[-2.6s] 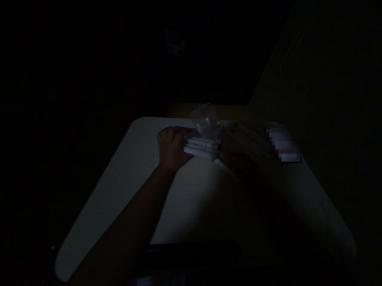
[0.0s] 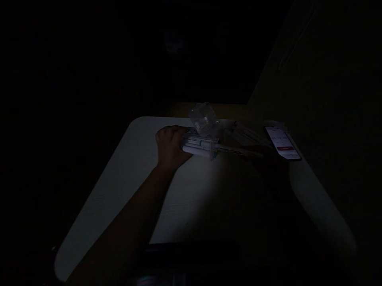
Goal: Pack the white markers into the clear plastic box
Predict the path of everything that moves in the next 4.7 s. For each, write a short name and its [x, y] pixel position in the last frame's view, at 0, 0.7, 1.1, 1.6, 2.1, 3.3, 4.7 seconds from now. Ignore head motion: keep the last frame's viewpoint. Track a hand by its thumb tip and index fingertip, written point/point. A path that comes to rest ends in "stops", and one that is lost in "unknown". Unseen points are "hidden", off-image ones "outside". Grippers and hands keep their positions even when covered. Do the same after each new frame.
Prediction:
white marker: [239, 150] [237, 150] [231, 150] [230, 149] [225, 149] [207, 145] hidden
right hand: [248, 153]/[246, 149] [252, 154]/[247, 144] [250, 155]/[243, 143] [253, 154]/[250, 148] [246, 158]/[245, 151] [237, 164]/[230, 151] [249, 151]/[252, 142]

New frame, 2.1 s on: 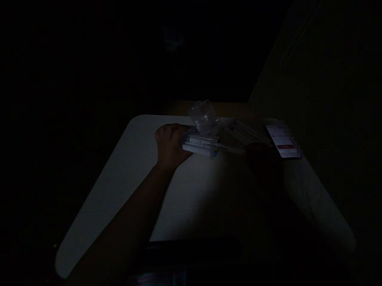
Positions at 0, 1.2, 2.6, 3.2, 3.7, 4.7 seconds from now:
white marker: [225, 147] [207, 143] hidden hidden hidden hidden
right hand: [246, 156]/[245, 149] [237, 163]/[230, 149] [249, 149]/[252, 140] [248, 149]/[251, 143] [273, 142]/[273, 138] [264, 147]/[262, 139]

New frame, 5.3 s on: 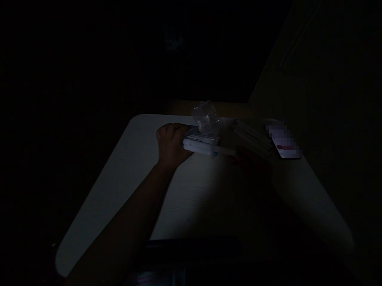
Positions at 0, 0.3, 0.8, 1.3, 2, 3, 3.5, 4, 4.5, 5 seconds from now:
white marker: [220, 149] [219, 149] [208, 147] [207, 146] [202, 144] [202, 143] [202, 143] [202, 143] hidden hidden
right hand: [238, 156]/[233, 149] [237, 156]/[233, 149] [229, 160]/[227, 152] [230, 165]/[225, 158] [225, 172]/[220, 168] [220, 173]/[217, 166] [222, 172]/[217, 166] [221, 173]/[218, 168] [227, 166]/[225, 158] [253, 148]/[252, 141]

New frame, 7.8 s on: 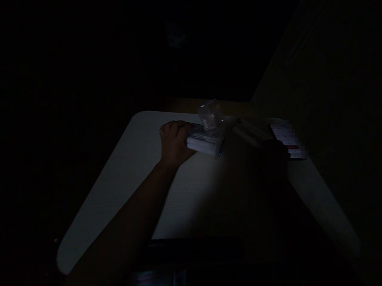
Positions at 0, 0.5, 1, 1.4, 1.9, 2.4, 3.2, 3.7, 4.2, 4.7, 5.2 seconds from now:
white marker: hidden [243, 141] [244, 139] [241, 139] [240, 138] [239, 138] [225, 136] [214, 133] [210, 133] [209, 133] hidden

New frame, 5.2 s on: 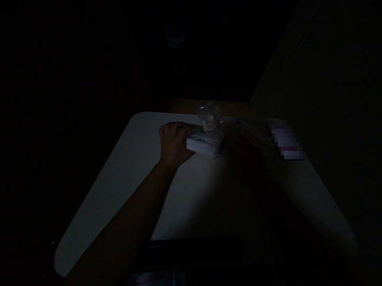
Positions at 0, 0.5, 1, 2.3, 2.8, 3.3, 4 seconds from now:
white marker: hidden [247, 136] hidden hidden [250, 143] [246, 140] [235, 140]

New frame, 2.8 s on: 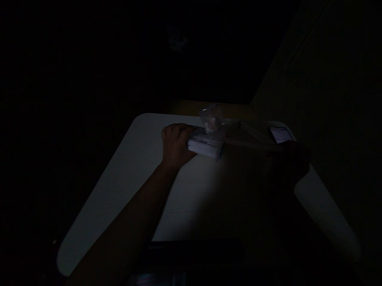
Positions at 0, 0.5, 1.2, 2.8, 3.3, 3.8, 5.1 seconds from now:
white marker: [252, 145] [248, 142] [237, 142] [215, 137] stops
right hand: [292, 146]/[286, 145] [278, 146]/[286, 136] [252, 150]/[252, 142] [252, 150]/[256, 140] [255, 149]/[258, 141] unknown

